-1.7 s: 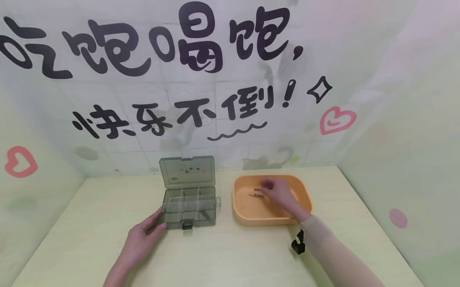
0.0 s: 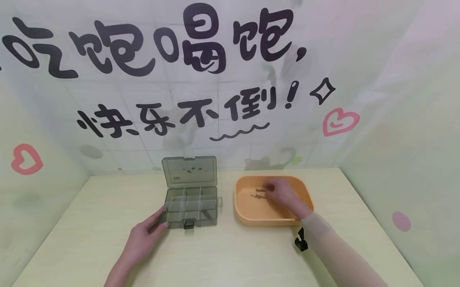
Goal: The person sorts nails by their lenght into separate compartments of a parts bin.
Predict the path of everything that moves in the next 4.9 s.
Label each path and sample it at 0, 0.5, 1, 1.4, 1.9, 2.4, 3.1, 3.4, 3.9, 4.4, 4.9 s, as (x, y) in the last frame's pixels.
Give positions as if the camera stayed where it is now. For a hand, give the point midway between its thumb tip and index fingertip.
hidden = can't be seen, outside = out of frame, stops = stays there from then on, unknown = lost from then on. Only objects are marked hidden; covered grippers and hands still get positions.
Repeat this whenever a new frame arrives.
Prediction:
long dark nail: (261, 191) (261, 192) (260, 194) (261, 194) (260, 194) (259, 191) (248, 186) (242, 186) (229, 191) (217, 199) (210, 201)
right hand: (258, 190) (259, 193) (258, 196) (258, 196) (257, 195) (255, 193) (244, 189) (238, 188) (226, 194) (213, 200) (207, 203)

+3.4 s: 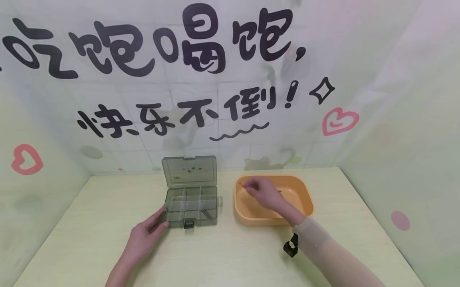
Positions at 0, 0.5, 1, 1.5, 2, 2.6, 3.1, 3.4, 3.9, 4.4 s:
long dark nail: (242, 186) (229, 191) (217, 199) (210, 201) (209, 201) (207, 204) (205, 214) stops
right hand: (238, 188) (226, 194) (213, 200) (207, 202) (206, 202) (202, 202) (204, 198) (210, 195) (225, 190) (237, 189)

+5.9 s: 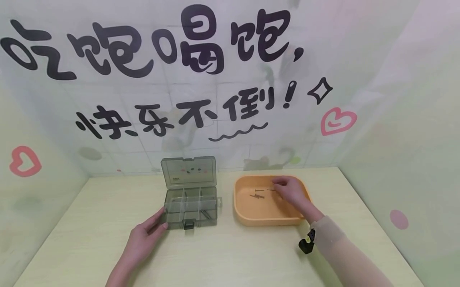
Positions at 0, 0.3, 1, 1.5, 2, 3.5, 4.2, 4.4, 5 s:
right hand: (268, 183) (271, 185) (270, 187) (270, 192) (270, 194) (266, 195) (264, 192) stops

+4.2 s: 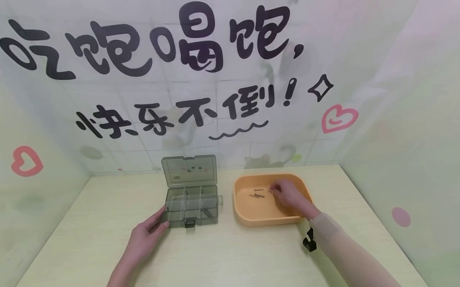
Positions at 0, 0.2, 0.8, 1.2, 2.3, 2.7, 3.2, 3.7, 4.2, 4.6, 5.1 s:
long dark nail: (271, 190) (270, 189) (267, 190) (263, 190) (253, 189) (247, 191) (238, 193) (229, 194) (215, 197) (207, 199) (205, 201)
right hand: (265, 191) (264, 190) (262, 192) (260, 193) (249, 192) (243, 193) (234, 195) (225, 196) (210, 199) (204, 200) (201, 202)

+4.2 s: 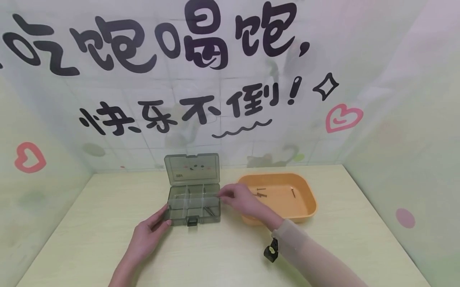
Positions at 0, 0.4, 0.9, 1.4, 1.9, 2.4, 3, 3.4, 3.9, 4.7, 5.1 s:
long dark nail: (218, 195) (210, 197) (208, 199) (211, 210) stops
right hand: (213, 198) (207, 199) (204, 200) (204, 199) (212, 195) (233, 191) (250, 190) (253, 190) (254, 193) (253, 195) (251, 197)

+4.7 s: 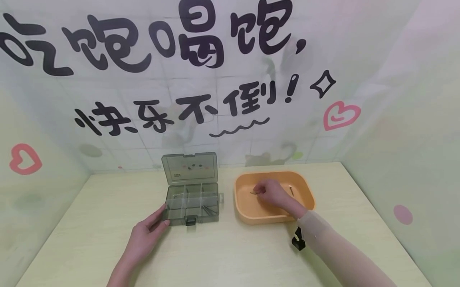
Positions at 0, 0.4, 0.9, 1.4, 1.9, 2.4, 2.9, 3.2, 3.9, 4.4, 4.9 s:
short dark nail: (254, 193) (252, 193) (252, 194) (251, 196) (251, 192) (250, 192) (249, 190) (246, 189) (234, 188) (217, 186) (209, 190)
right hand: (251, 194) (249, 196) (248, 196) (248, 196) (247, 193) (246, 193) (244, 192) (242, 191) (230, 191) (211, 189) (203, 192)

